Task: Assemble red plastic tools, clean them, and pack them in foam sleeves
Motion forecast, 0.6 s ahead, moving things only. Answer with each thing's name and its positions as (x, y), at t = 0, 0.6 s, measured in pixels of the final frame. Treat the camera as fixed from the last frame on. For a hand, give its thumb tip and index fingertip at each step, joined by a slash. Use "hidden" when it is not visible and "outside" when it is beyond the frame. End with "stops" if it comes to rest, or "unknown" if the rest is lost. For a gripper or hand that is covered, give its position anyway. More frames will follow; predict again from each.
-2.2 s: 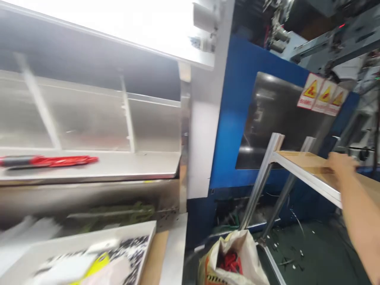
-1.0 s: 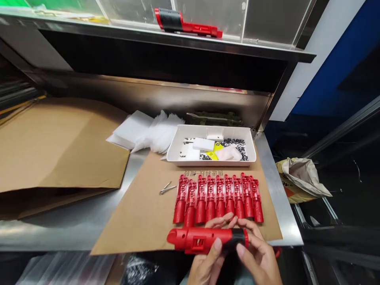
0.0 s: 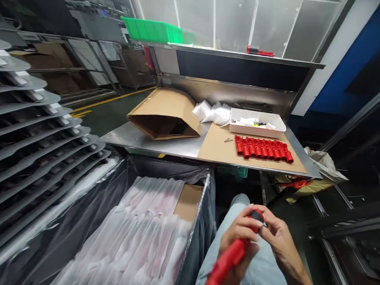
red and black plastic tool housing: (236, 249) (234, 206)
left hand: (257, 242)/(259, 239) (240, 202)/(241, 201)
right hand: (257, 226)/(249, 222) (252, 217)/(245, 207)

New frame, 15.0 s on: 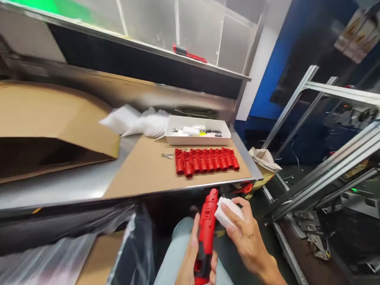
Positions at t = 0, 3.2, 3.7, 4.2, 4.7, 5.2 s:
red and black plastic tool housing: (206, 236) hidden hidden (175, 266) outside outside
white wiping cloth: (229, 212) (208, 188) (211, 185) (201, 237) (184, 252) (183, 250)
right hand: (228, 235)/(220, 215) (205, 205)/(201, 193) (206, 206)/(201, 194) (199, 246)/(192, 236) (186, 271)/(175, 261) (186, 267)/(175, 258)

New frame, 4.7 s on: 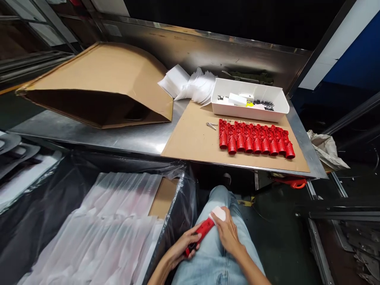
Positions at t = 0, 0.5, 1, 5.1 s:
red and black plastic tool housing: (199, 235) (201, 234) (203, 235) (214, 215)
white wiping cloth: (218, 213) (219, 212) (203, 238) (268, 106)
orange-red air blow gun: (294, 183) (294, 183) (294, 183) (281, 270)
left hand: (204, 235)/(203, 225) (204, 235)/(205, 226) (199, 229)/(199, 243) (213, 225)/(214, 211)
right hand: (220, 229)/(212, 217) (220, 226)/(211, 214) (209, 231)/(205, 219) (286, 272)/(276, 260)

